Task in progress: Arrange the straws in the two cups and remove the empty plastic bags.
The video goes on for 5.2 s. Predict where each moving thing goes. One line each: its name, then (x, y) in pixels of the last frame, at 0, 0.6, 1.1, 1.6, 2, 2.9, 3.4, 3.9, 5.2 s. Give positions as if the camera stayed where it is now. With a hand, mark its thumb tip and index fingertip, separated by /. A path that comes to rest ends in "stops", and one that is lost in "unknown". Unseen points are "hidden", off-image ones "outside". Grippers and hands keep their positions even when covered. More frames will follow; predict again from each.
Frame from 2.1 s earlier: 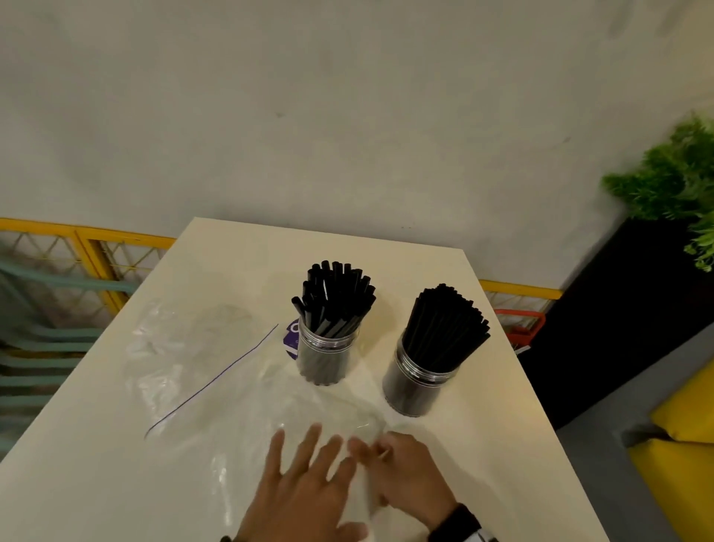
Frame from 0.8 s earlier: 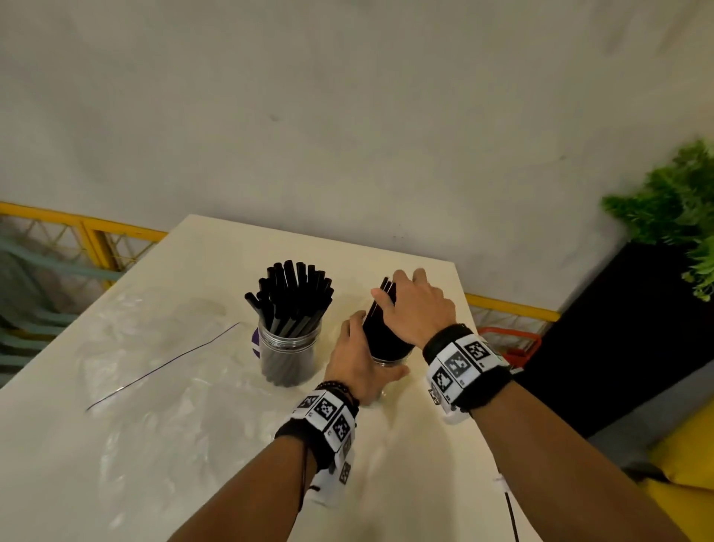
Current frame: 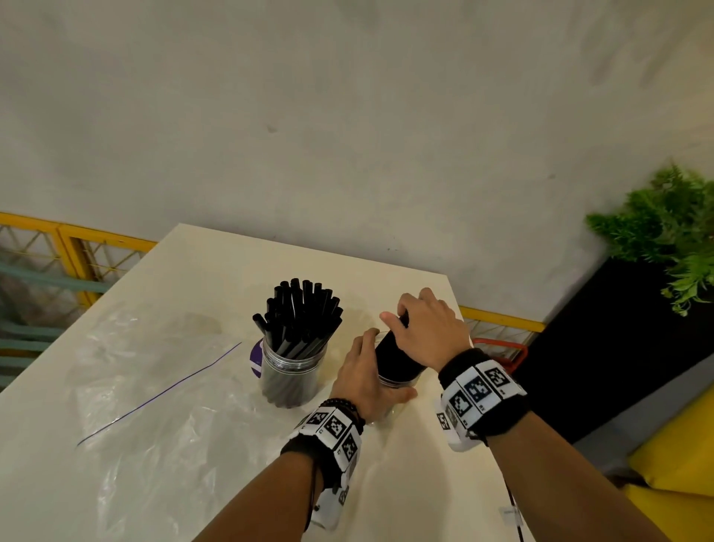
bunch of thin black straws: (397, 353) (394, 354) (396, 354) (401, 347) (393, 352) (389, 359) (399, 354) (404, 344) (408, 333)
left hand: (416, 391)/(378, 330) (415, 391)/(380, 331) (416, 390)/(379, 328) (415, 391)/(381, 330) (416, 393)/(383, 331) (415, 391)/(380, 328) (414, 393)/(386, 328) (415, 395)/(390, 337) (393, 403)/(394, 380)
right hand: (381, 314)/(401, 317) (383, 321)/(393, 314) (389, 324)/(388, 327) (404, 298)/(407, 297) (389, 310)/(397, 308) (390, 320)/(401, 322) (398, 306)/(404, 312) (395, 306)/(401, 298) (463, 284)/(455, 290)

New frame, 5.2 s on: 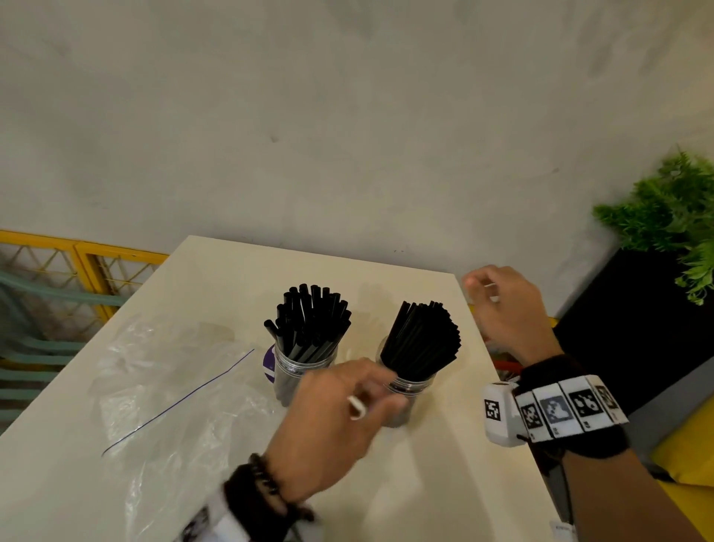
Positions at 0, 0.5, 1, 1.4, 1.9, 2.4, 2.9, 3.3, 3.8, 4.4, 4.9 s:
bunch of thick black straws: (309, 324) (309, 324) (313, 333) (305, 323) (311, 333) (308, 337) (318, 326) (301, 341) (315, 326) (308, 330) (315, 326)
left hand: (404, 401)/(404, 379) (315, 388)/(248, 319) (326, 375)/(289, 327) (325, 376)/(288, 326) (326, 374)/(290, 329) (325, 376)/(288, 326) (325, 376)/(290, 327) (325, 376)/(289, 325) (325, 376)/(290, 326) (324, 377)/(288, 328) (228, 336)/(221, 325)
right hand: (469, 281)/(462, 288) (261, 351)/(277, 285) (287, 290)/(315, 292) (266, 352)/(285, 290) (277, 295)/(305, 297) (293, 302)/(303, 303) (317, 265)/(315, 275) (283, 307)/(294, 306) (315, 264)/(311, 274) (283, 282)/(298, 271) (292, 394)/(294, 408)

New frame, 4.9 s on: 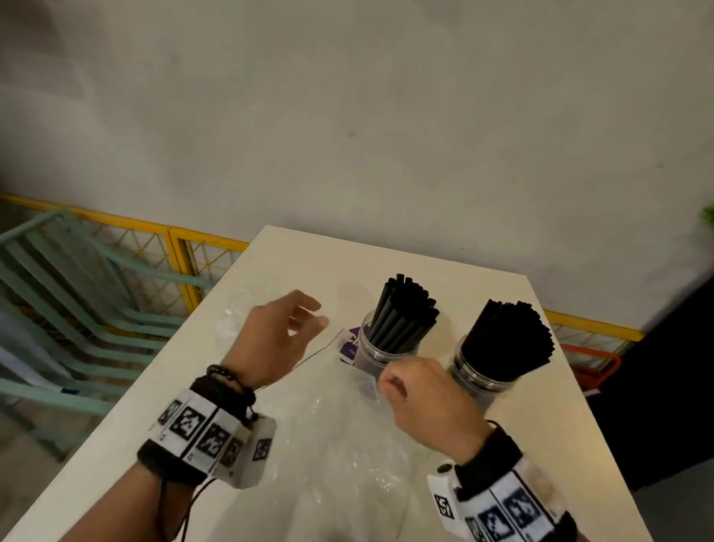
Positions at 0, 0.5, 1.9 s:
clear plastic bag with purple zip: (245, 330) (269, 350) (243, 323)
plain clear plastic bag: (340, 464) (302, 471) (233, 363)
left hand: (327, 319)/(318, 308) (252, 353)/(219, 363) (284, 384)/(306, 366)
right hand: (382, 380)/(383, 393) (350, 470)/(355, 436) (297, 415)/(295, 353)

